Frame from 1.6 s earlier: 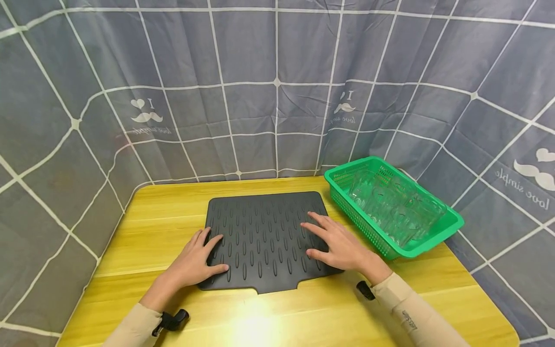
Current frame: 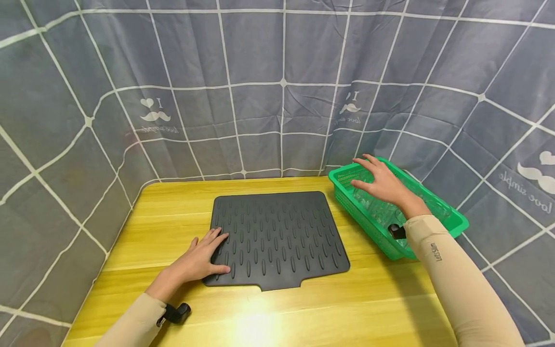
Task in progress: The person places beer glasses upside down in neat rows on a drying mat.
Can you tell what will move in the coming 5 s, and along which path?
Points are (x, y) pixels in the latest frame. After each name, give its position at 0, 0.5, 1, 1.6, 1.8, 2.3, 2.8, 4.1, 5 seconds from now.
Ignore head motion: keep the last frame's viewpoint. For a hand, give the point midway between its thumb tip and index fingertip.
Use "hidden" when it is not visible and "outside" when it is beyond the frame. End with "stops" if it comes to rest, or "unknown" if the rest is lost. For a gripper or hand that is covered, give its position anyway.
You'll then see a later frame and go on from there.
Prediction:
clear ribbed beer glass: (368, 187) (368, 187) (368, 187) (365, 185) (365, 184) (363, 183) (363, 179) (350, 171) (319, 189)
right hand: (350, 171) (355, 167) (356, 175) (357, 180) (358, 180) (357, 178) (359, 171) (352, 159) (328, 176)

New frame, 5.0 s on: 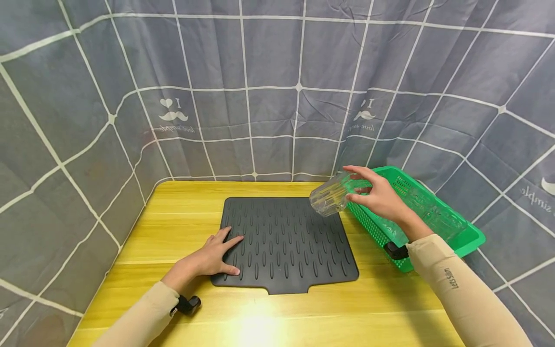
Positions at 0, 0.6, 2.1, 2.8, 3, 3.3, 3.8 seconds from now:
clear ribbed beer glass: (334, 194) (322, 206) (292, 220) (286, 223) (286, 223) (283, 223) (277, 221)
left hand: (238, 254) (239, 253) (268, 226) (266, 228) (265, 227) (262, 224) (257, 220)
right hand: (342, 182) (331, 194) (305, 210) (300, 213) (299, 212) (297, 212) (304, 205)

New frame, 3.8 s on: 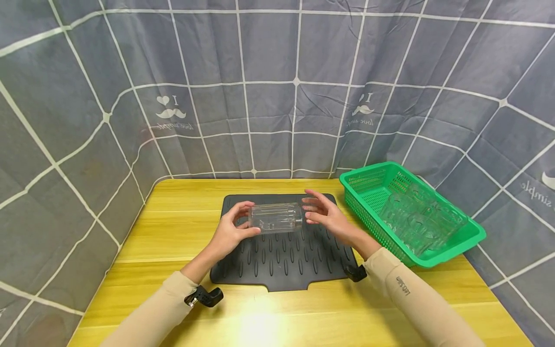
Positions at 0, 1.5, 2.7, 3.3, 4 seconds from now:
clear ribbed beer glass: (275, 218) (242, 207) (235, 201) (232, 197) (238, 195)
left hand: (254, 217) (226, 202) (224, 191) (229, 185) (238, 182)
right hand: (302, 202) (362, 191) (374, 201) stops

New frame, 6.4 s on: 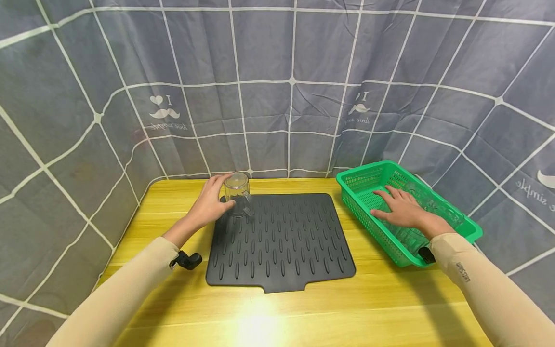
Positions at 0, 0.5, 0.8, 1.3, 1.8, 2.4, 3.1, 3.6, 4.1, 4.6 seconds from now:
clear ribbed beer glass: hidden hidden hidden hidden hidden (390, 207) (388, 206) (387, 202) (385, 195) (385, 186)
left hand: (230, 188) (226, 204) (231, 217) (239, 232) (243, 244) stops

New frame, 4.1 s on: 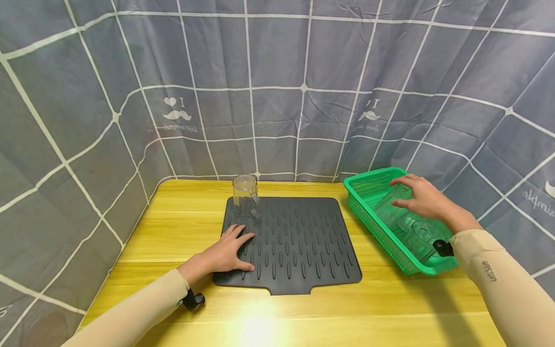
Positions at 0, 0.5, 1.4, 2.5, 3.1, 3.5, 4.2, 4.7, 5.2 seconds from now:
clear ribbed beer glass: (395, 201) (394, 193) (378, 187) (350, 199) (339, 204) (327, 208) (311, 214) (307, 215) (305, 215)
right hand: (388, 195) (392, 181) (376, 175) (359, 185) (347, 190) (335, 194) (320, 201) (315, 203) (316, 202)

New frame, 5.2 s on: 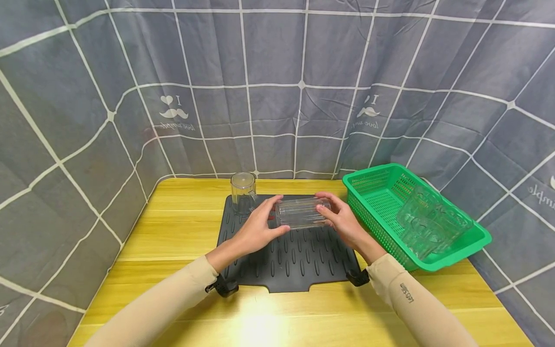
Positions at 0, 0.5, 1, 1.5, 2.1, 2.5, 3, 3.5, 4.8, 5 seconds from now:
clear ribbed beer glass: (302, 213) (301, 209) (301, 205) (296, 199) (293, 199) (290, 199) stops
left hand: (284, 211) (289, 206) (291, 198) (289, 192) (288, 188) (289, 186) (289, 186) stops
right hand: (313, 200) (315, 197) (315, 198) (322, 201) (342, 196) (354, 193) (370, 184) (385, 176) (410, 183) (409, 185)

